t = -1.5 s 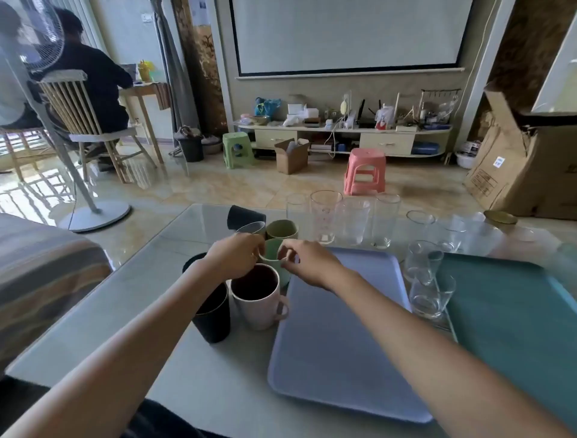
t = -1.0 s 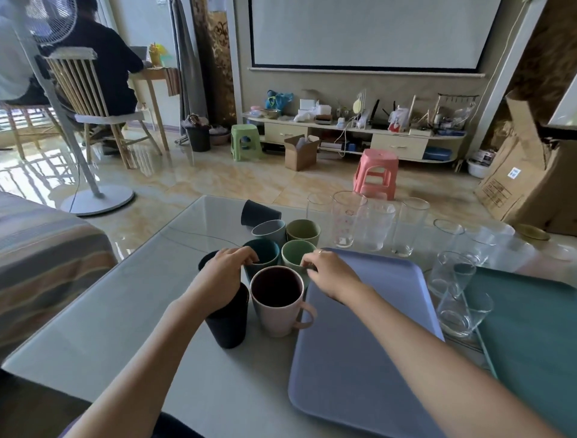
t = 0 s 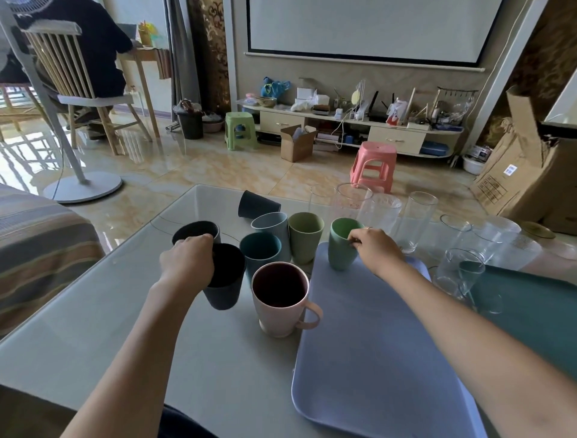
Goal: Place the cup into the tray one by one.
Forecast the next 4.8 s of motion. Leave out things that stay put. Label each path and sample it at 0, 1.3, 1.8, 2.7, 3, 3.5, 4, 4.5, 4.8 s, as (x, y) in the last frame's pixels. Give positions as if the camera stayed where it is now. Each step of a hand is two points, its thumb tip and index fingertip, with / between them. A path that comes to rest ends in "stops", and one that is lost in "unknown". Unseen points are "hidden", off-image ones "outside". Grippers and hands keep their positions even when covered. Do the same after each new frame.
black cup: (224, 276) (273, 232) (367, 254) (346, 266) (346, 266) (349, 262) stops
grey cup: (196, 235) (218, 194) (258, 206) (253, 209) (254, 210) (303, 224) (364, 274) (333, 293) (331, 299)
left hand: (201, 247)/(208, 247) (246, 197)/(234, 215) (247, 180)/(241, 199) (241, 179)/(233, 193) (244, 180)/(235, 195) (303, 202)/(293, 218) (375, 276)/(363, 275) (308, 319)/(307, 273) (297, 314)/(306, 275)
right hand: (356, 241)/(352, 245) (250, 264)/(273, 219) (342, 262)/(364, 239) (325, 285)/(368, 244) (326, 284)/(350, 245) (340, 306)/(384, 247) (341, 302)/(360, 278) (321, 328)/(338, 290) (342, 337)/(357, 286)

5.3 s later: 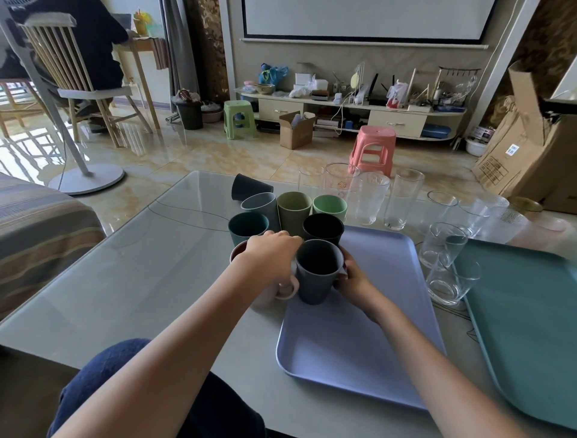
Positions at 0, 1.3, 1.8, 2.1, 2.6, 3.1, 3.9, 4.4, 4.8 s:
teal cup: (248, 227) (248, 227) (248, 227) (247, 225) (246, 222) (279, 190) (328, 308) (318, 322) (317, 320)
left hand: (289, 283)/(298, 243) (325, 273)/(310, 260) (259, 215)/(270, 213) (225, 230)/(247, 222) (243, 223)/(247, 215) (273, 198)/(280, 169) (305, 299)/(318, 296) (295, 316)/(306, 316) (298, 306)/(302, 308)
right hand: (333, 277)/(327, 248) (339, 238)/(335, 238) (357, 217)/(343, 201) (292, 212)/(270, 211) (271, 222)/(262, 219) (306, 188)/(298, 180) (355, 304)/(343, 304) (340, 330)/(328, 327) (338, 337)/(326, 327)

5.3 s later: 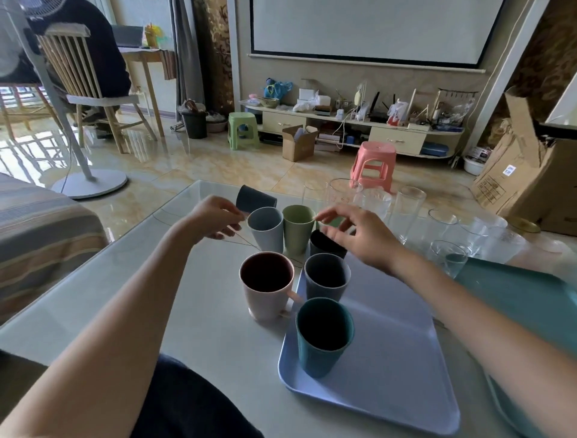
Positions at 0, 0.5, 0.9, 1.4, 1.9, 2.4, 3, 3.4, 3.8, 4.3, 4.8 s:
olive ribbed cup: (298, 228) (298, 228) (291, 223) (283, 225) (284, 200) (384, 221) (372, 236) (371, 238) (382, 233) stops
light blue-grey cup: (267, 228) (267, 228) (266, 226) (257, 221) (247, 214) (278, 196) (300, 204) (299, 213) (300, 216) (313, 203) (402, 217)
dark blue ribbed cup: (255, 200) (255, 199) (255, 202) (225, 205) (217, 235) (225, 195) (248, 200) (249, 209) (252, 210) (260, 198) (319, 208)
left hand: (243, 216)/(243, 219) (240, 198)/(229, 189) (250, 203)/(241, 201) (239, 195)/(248, 200) (219, 195)/(222, 192) (250, 174)/(250, 169) (278, 178)/(275, 175) (278, 186)/(276, 184) (280, 190)/(278, 189) (291, 180)/(287, 178) (323, 184)/(332, 179)
right hand: (322, 229)/(315, 219) (287, 231)/(270, 224) (288, 228)/(277, 231) (279, 222)/(274, 223) (288, 202)/(265, 172) (385, 226)/(385, 215) (370, 240)/(370, 234) (368, 242)/(368, 237) (364, 259)/(355, 241) (333, 246)/(340, 205) (376, 226)/(410, 200)

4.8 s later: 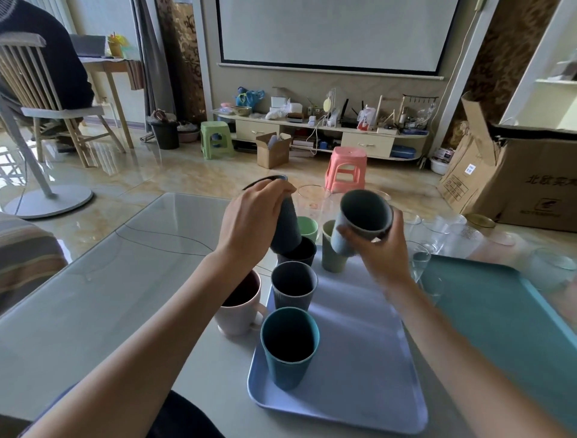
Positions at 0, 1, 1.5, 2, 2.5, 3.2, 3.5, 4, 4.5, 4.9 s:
teal cup: (289, 346) (289, 346) (289, 346) (289, 346) (289, 346) (289, 346) (289, 346) (289, 346) (277, 341) (276, 339)
light blue-grey cup: (361, 221) (339, 256) stops
dark blue ribbed cup: (279, 217) (341, 242) (354, 294) (342, 300) (344, 293) stops
pink mug: (238, 304) (238, 304) (238, 304) (234, 298) (235, 263) (384, 306) (359, 352) (340, 358) stops
left hand: (281, 193)/(291, 187) (344, 241)/(354, 239) (237, 258)/(259, 238) (216, 278)/(231, 263) (204, 242)/(214, 245) (355, 277)/(365, 267) (339, 312)/(337, 314) (327, 321)/(334, 315) (292, 315)/(295, 305) (274, 301)/(281, 297)
right hand: (337, 232)/(369, 204) (319, 278)/(353, 219) (339, 317)/(360, 280) (328, 324)/(347, 295) (346, 322)/(377, 273) (425, 312)/(429, 307) (397, 354)/(400, 350) (385, 366)/(378, 353) stops

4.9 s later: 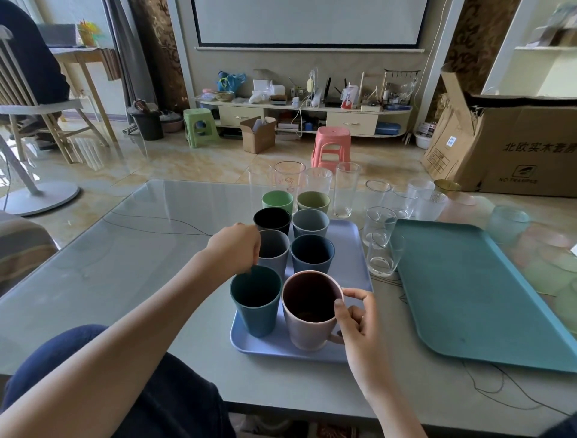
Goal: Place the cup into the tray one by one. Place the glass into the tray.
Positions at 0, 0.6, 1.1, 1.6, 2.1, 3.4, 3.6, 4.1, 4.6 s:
clear glass with pink print: (288, 178) (288, 178) (288, 178) (290, 180) (290, 180) (273, 140) (271, 120) (334, 128) (378, 151)
slim clear glass: (261, 183) (261, 183) (261, 183) hidden hidden (255, 172) (250, 157) (295, 172) (330, 178)
left hand: (248, 262)/(255, 259) (255, 269)/(255, 264) (247, 189)/(255, 186) (282, 186)/(285, 175) (281, 186)/(278, 183) (263, 147)/(261, 144) (260, 127)/(261, 120) (318, 134)/(318, 125) (358, 143)/(361, 113)
right hand: (336, 304)/(336, 297) (338, 298)/(337, 295) (345, 207)/(343, 203) (344, 185)/(346, 174) (349, 187)/(354, 185) (347, 181)/(351, 148) (330, 170)/(340, 127) (316, 146)/(347, 96) (362, 151)/(390, 111)

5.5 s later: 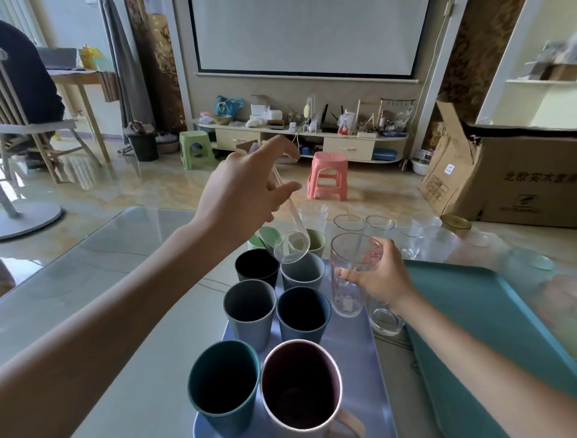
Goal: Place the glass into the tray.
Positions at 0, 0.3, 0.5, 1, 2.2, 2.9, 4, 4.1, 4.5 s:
slim clear glass: (285, 228) (285, 238) (284, 237) (319, 254) (358, 312) (355, 314) hidden hidden hidden
frosted textured glass: (313, 217) (313, 217) (313, 217) (313, 217) (313, 217) (313, 217) (312, 212) (311, 212) (317, 164)
left hand: (300, 185)/(295, 154) (304, 194)/(301, 168) (304, 195)/(300, 169) (343, 201)/(345, 175) (290, 285)/(293, 276) (292, 285)/(294, 291) (309, 230)/(312, 198) (310, 229)/(310, 201) (343, 186)/(318, 149)
right hand: (334, 271)/(369, 236) (329, 275)/(364, 241) (330, 276)/(366, 238) (290, 266)/(308, 185) (343, 326)/(365, 294) (323, 400)/(348, 417) (307, 228)/(308, 206) (307, 229)/(304, 201) (316, 182)/(316, 139)

